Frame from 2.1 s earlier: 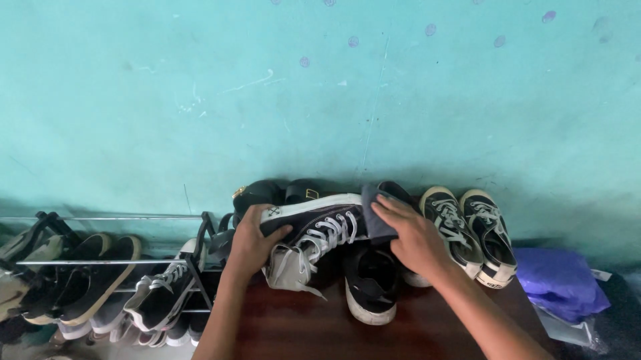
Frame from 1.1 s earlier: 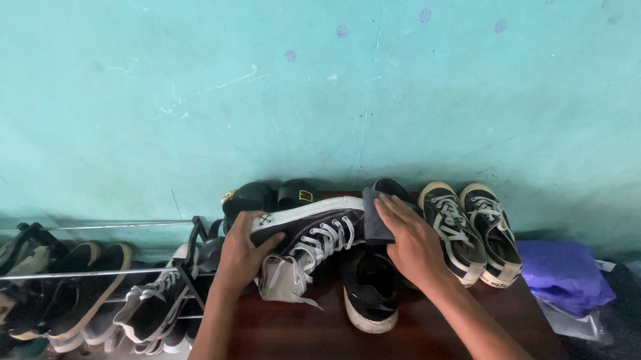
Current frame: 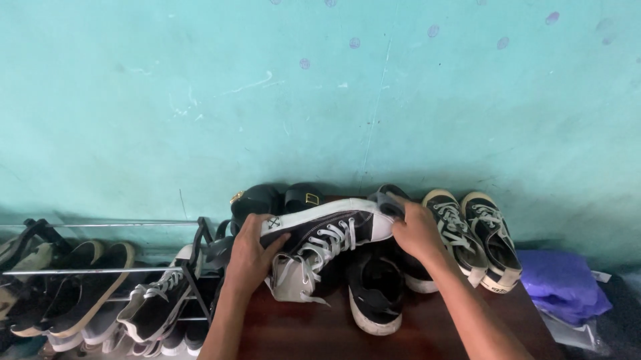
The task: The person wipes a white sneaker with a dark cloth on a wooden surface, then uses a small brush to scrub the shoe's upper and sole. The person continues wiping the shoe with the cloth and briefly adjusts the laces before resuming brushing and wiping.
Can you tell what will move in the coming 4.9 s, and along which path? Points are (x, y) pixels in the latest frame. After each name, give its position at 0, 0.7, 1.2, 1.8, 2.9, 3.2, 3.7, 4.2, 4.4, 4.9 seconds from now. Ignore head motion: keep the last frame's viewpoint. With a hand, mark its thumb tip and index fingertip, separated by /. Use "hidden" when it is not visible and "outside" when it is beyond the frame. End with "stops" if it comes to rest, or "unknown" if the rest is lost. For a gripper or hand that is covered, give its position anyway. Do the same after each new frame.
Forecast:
black and white high-top sneaker: (320, 240) (314, 241) (330, 228) (316, 245) (316, 244) (316, 243) (314, 244) (315, 244) (314, 242) (316, 220)
dark grey cloth: (390, 204) (361, 208) (289, 223) (372, 219) (373, 219) (373, 218) (371, 219) (371, 219) (370, 218) (366, 221)
left hand: (287, 238)/(275, 219) (288, 238)/(273, 218) (283, 235)/(273, 216) (281, 243)/(262, 215) (276, 218)/(270, 224) (268, 222)/(265, 218) (261, 228)/(260, 208) (272, 220)/(267, 219) (260, 237)/(264, 224) (254, 216)/(259, 212)
right hand: (389, 217)/(392, 204) (381, 227)/(362, 190) (309, 245)/(275, 215) (384, 246)/(373, 207) (381, 246)/(373, 209) (380, 245)/(374, 208) (382, 246)/(373, 207) (382, 247)/(372, 208) (380, 248)/(370, 209) (375, 249)/(364, 215)

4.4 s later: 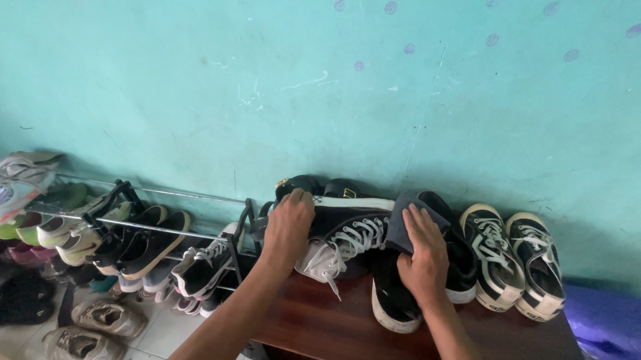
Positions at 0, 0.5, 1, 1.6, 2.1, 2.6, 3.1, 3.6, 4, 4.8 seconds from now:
black and white high-top sneaker: (347, 233) (351, 213) (355, 221) (340, 223) (351, 230) (349, 227) (353, 224) (359, 211) (354, 209) (351, 210)
dark grey cloth: (405, 220) (400, 223) (422, 216) (385, 205) (325, 206) (398, 200) (402, 210) (461, 183) (401, 206) (420, 231)
left hand: (297, 220)/(303, 209) (295, 199)/(300, 196) (325, 246)/(322, 231) (322, 251)/(312, 238) (300, 243)/(309, 236) (304, 242)/(309, 235) (302, 240)/(310, 234) (325, 201)/(313, 203) (326, 193)/(318, 197) (312, 184)/(308, 197)
right hand: (411, 251)/(406, 211) (406, 252)/(399, 216) (421, 222)/(418, 209) (396, 224)/(379, 202) (341, 207)/(314, 186) (416, 213)/(396, 190) (421, 229)/(405, 204) (458, 206)/(458, 178) (414, 218)/(401, 195) (439, 261)/(415, 227)

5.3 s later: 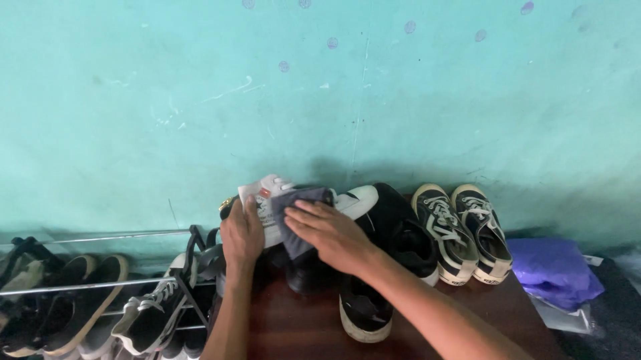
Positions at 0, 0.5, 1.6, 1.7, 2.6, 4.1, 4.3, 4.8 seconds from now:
dark grey cloth: (297, 217) (365, 202) (355, 196) (353, 195) (343, 209) (357, 198) (328, 205) (310, 212)
right hand: (319, 229)/(286, 214) (387, 218)/(355, 186) (351, 193)/(357, 212) (348, 193)/(357, 219) (329, 226)/(335, 227) (356, 207)/(361, 193) (327, 221)/(323, 203) (317, 233)/(308, 218)

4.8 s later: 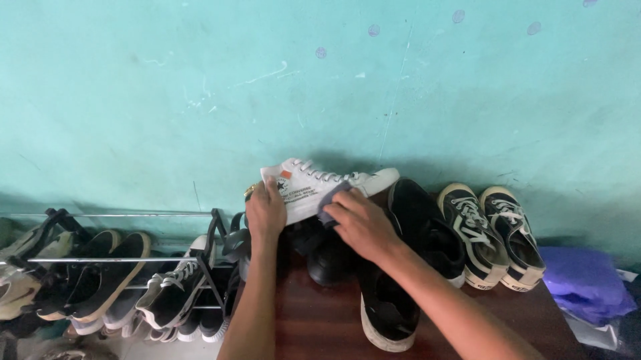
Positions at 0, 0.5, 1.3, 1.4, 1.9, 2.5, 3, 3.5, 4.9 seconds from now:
black and white high-top sneaker: (316, 190) (315, 190) (321, 189) (325, 190) (325, 195) (332, 203) (330, 201) (324, 200) (328, 207)
dark grey cloth: (332, 202) (350, 196) (316, 207) (311, 214) (391, 181) (369, 181) (411, 211) (385, 212) (380, 205)
left hand: (268, 180)/(275, 191) (268, 179)/(275, 194) (270, 179)/(280, 197) (268, 178)/(279, 197) (270, 176)/(279, 197) (282, 180)/(287, 197) (278, 179)/(285, 194) (274, 178)/(282, 192) (306, 196)/(287, 195)
right hand: (337, 224)/(329, 208) (345, 217)/(342, 200) (323, 224)/(304, 203) (322, 229)/(296, 211) (391, 176)/(391, 186) (369, 179)/(368, 189) (412, 203)/(397, 183) (396, 202)/(376, 183) (387, 201)/(378, 185)

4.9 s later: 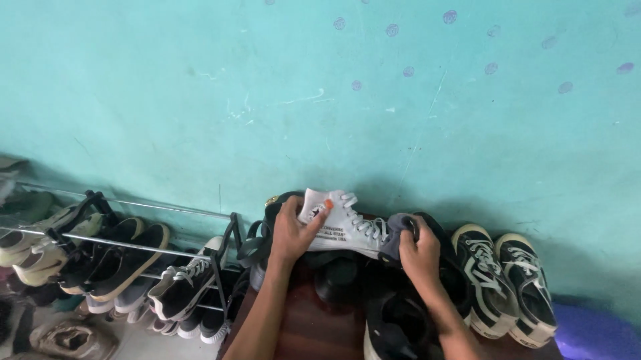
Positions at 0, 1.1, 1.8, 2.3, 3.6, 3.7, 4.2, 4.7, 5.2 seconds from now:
left hand: (327, 214)/(309, 210) (317, 211)/(324, 202) (323, 219)/(315, 199) (322, 217)/(327, 207) (329, 218)/(336, 211) (325, 204)/(340, 190) (333, 195)/(343, 194) (329, 218)/(322, 214) (315, 199)/(312, 194)

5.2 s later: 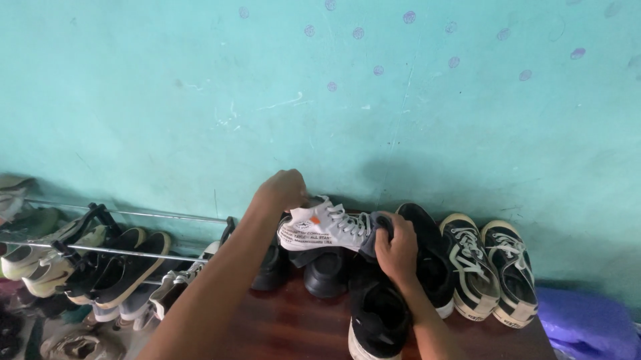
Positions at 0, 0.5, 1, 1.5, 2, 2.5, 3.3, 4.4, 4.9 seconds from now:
dark grey cloth: (379, 231) (377, 232) (377, 232) (378, 232) (376, 232) (305, 212) (341, 244) (370, 202) (387, 220)
left hand: (304, 202)/(302, 197) (345, 188)/(326, 193) (307, 190)/(313, 189) (311, 200)/(313, 199) (300, 216)/(300, 217) (290, 208)/(298, 220) (281, 204)/(294, 220) (299, 212)/(293, 223) (301, 212)/(296, 222)
right hand: (381, 230)/(377, 216) (383, 228)/(376, 214) (380, 230)/(377, 215) (383, 229)/(377, 215) (379, 227)/(375, 215) (310, 212)/(293, 199) (355, 259)/(339, 251) (368, 207)/(370, 200) (393, 225)/(381, 210)

